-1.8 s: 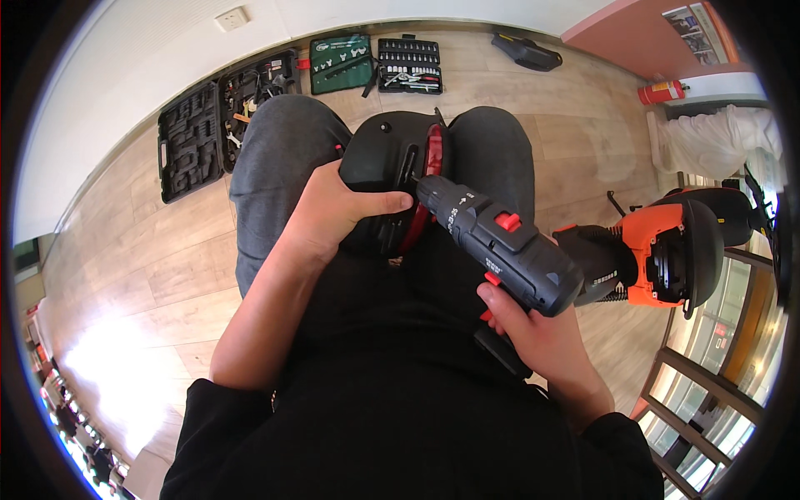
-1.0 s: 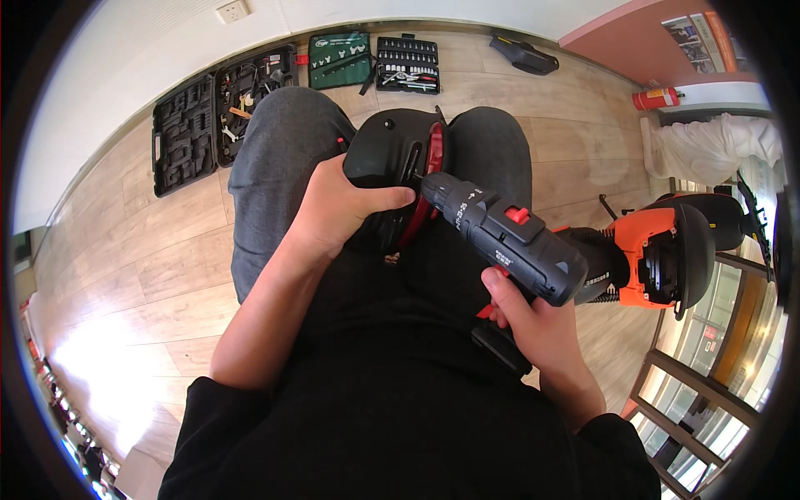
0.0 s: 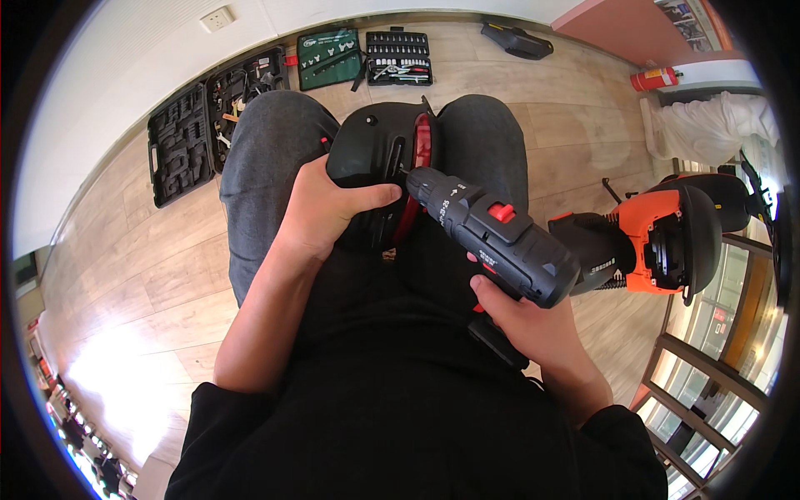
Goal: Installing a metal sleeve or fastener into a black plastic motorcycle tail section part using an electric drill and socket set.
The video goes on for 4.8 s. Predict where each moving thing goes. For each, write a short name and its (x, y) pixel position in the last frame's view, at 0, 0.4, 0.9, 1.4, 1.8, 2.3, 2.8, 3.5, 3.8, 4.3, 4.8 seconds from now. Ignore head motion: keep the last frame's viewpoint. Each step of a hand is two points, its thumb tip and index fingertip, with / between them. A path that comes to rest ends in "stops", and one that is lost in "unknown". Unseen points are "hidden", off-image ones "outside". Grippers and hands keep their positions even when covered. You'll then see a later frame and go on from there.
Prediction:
black cordless drill: (498, 245) (499, 242) (500, 242) (500, 241) (498, 250) (489, 281) (489, 309) (499, 320) (541, 298) (556, 297) (586, 206)
black plastic tail panel with red light: (380, 160) (379, 159) (379, 160) (379, 160) (379, 162) (377, 152) (374, 136) (352, 130) (330, 119) (396, 145) (375, 234)
small silver socket: hidden hidden hidden hidden hidden hidden hidden hidden hidden (376, 182) (362, 264)
left hand: (395, 196)/(389, 165) (395, 192)/(387, 168) (393, 191)/(385, 167) (394, 192)/(386, 168) (393, 198)/(384, 173) (384, 209)/(369, 174) (380, 220)/(352, 166) (372, 231)/(319, 167) (348, 219)/(297, 173) (381, 226)/(367, 201) (348, 280)/(364, 273)

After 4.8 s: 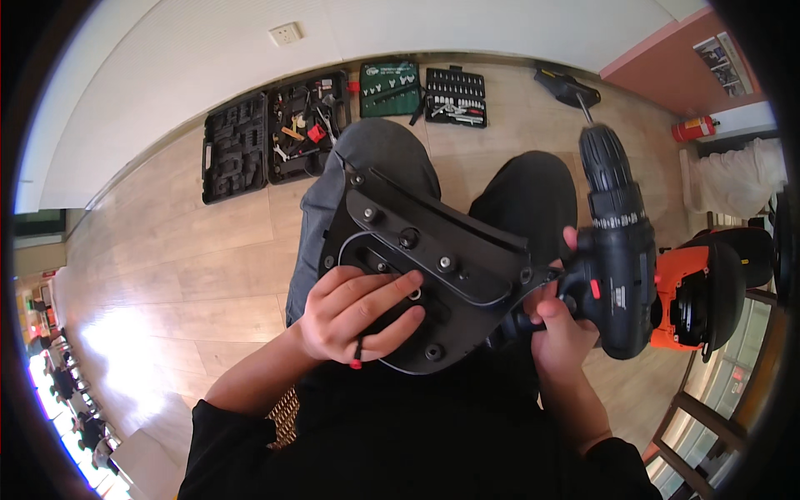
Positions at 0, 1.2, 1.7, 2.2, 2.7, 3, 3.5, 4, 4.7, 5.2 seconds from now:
black cordless drill: (619, 262) (599, 246) (600, 247) (603, 264) (608, 262) (608, 262) (608, 259) stops
black plastic tail panel with red light: (431, 269) (429, 269) (430, 271) (444, 285) stops
small silver socket: (415, 294) (409, 287) (409, 288) (420, 313) (365, 295) (364, 296) (358, 285) (359, 281) (354, 282) (366, 285)
left hand: (398, 307)/(417, 302) (392, 311)/(403, 274) (388, 316)/(395, 283) (409, 327)/(405, 302) (368, 300)/(367, 281) (367, 300)/(364, 282) (360, 291)/(358, 271) (359, 288)/(354, 265) (358, 285)/(353, 268) (362, 291)/(359, 273)
right hand: (524, 305)/(569, 230) (506, 293)/(594, 205) (509, 293)/(615, 209) (516, 302)/(571, 227) (520, 299)/(563, 233) (521, 299)/(561, 235) (522, 297)/(576, 229) (525, 295)/(613, 225) (526, 290)/(563, 231) (530, 289)/(569, 229)

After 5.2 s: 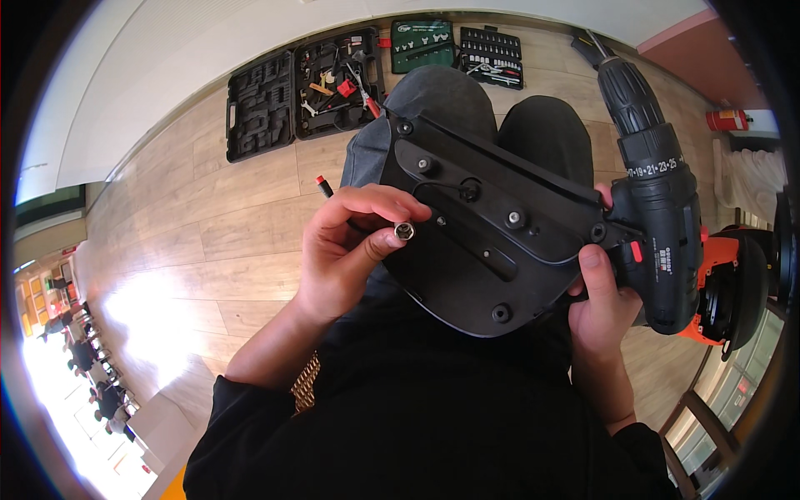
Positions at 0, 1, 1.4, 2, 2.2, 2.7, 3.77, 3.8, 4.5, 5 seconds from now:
black cordless drill: (661, 219) (654, 216) (655, 218) (651, 213) (654, 213) (656, 214) (711, 189) (705, 188) (686, 202) (590, 164)
black plastic tail panel with red light: (492, 231) (494, 226) (491, 224) (484, 224) (486, 221) (491, 223) (429, 135) (424, 134) (355, 49) outside
small silver socket: (404, 231) (418, 223) (393, 197) (291, 183) (265, 201) hidden hidden hidden hidden hidden
left hand: (399, 238)/(397, 218) (406, 231)/(416, 199) (394, 208)/(391, 183) (296, 206)/(262, 151) (263, 217)/(246, 178) (460, 329)/(483, 294) (400, 225)/(390, 204) (399, 224)/(389, 204) (327, 154)/(320, 135) outside
right hand: (581, 247)/(620, 188) (591, 230)/(619, 189) (590, 232)/(616, 189) (590, 230)/(622, 187) (593, 229)/(617, 188) (592, 228)/(618, 185) (620, 184)/(615, 177) (618, 190)/(616, 181) (650, 200)/(654, 192) (577, 183)/(600, 170)

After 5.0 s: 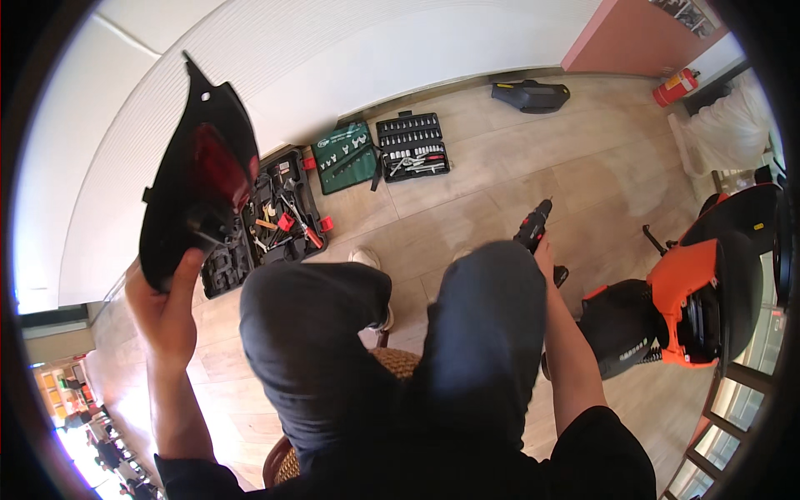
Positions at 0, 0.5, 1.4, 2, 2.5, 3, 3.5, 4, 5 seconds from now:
black cordless drill: (534, 231) (518, 232) (439, 166) stops
black plastic tail panel with red light: (200, 181) (364, 139) (400, 196) (401, 198) (395, 193) (407, 188) (411, 190) (414, 208) (401, 178)
left hand: (190, 249)/(188, 239) (351, 168)/(346, 165) (393, 205)/(401, 207) (401, 203)/(407, 207) (398, 203)/(404, 206) (402, 204)/(404, 207) (403, 207)/(404, 208) (410, 211)/(412, 203) (386, 199)/(400, 193)
right hand: (528, 252)/(548, 229) (521, 266)/(539, 242) (453, 217)/(463, 199) (416, 203)/(419, 191) (413, 205)/(415, 191) (426, 201)/(419, 195) (424, 206)/(424, 185) (427, 230)/(411, 195) (425, 202)/(418, 193)

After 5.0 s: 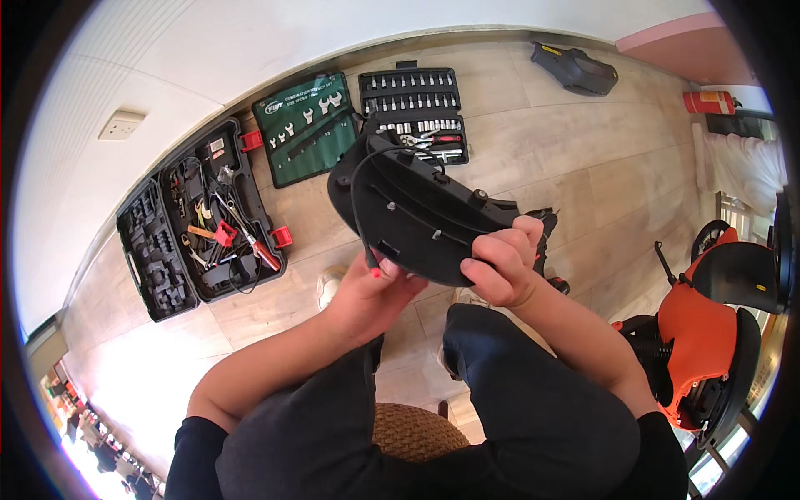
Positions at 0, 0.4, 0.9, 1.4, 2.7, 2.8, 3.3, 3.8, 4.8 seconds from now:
black plastic tail panel with red light: (422, 212) (396, 233) (410, 205) (416, 229) (196, 379) (208, 385) (213, 395) (297, 281) (212, 270)
left hand: (396, 260)/(415, 236) (393, 275)/(400, 242) (379, 250)/(380, 225) (405, 265)/(378, 214) (189, 401)/(178, 391) (202, 409)/(194, 398) (204, 413)/(210, 391) (282, 317)/(279, 301) (196, 287)/(199, 273)
right hand: (462, 260)/(462, 263) (446, 284)/(437, 287) (433, 287)/(409, 266) (406, 290)/(419, 221) (362, 321)/(363, 307) (359, 324)/(360, 312) (358, 311)/(361, 304) (359, 209)/(310, 229) (248, 240)/(245, 225)

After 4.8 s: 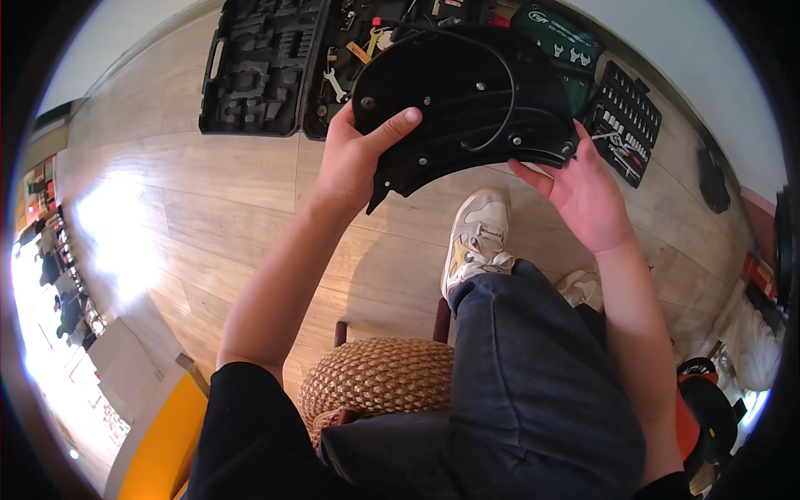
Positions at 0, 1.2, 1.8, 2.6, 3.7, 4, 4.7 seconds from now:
black plastic tail panel with red light: (462, 106) (428, 117) (570, 161) (573, 158) (552, 157) (550, 160) (437, 122)
small silver socket: hidden hidden hidden hidden (573, 196) (571, 196) (578, 221)
left hand: (414, 108)/(409, 95) (401, 125)/(406, 120) (527, 155)/(531, 149) (534, 165)/(536, 154) (521, 187)/(510, 155) (523, 190)/(513, 160) (395, 143)/(380, 118)
right hand: (594, 132)/(545, 102) (606, 208)/(601, 213) (544, 197)/(543, 181) (580, 203)/(582, 193) (565, 205)/(577, 182) (566, 203)/(587, 168) (573, 219)/(579, 213)

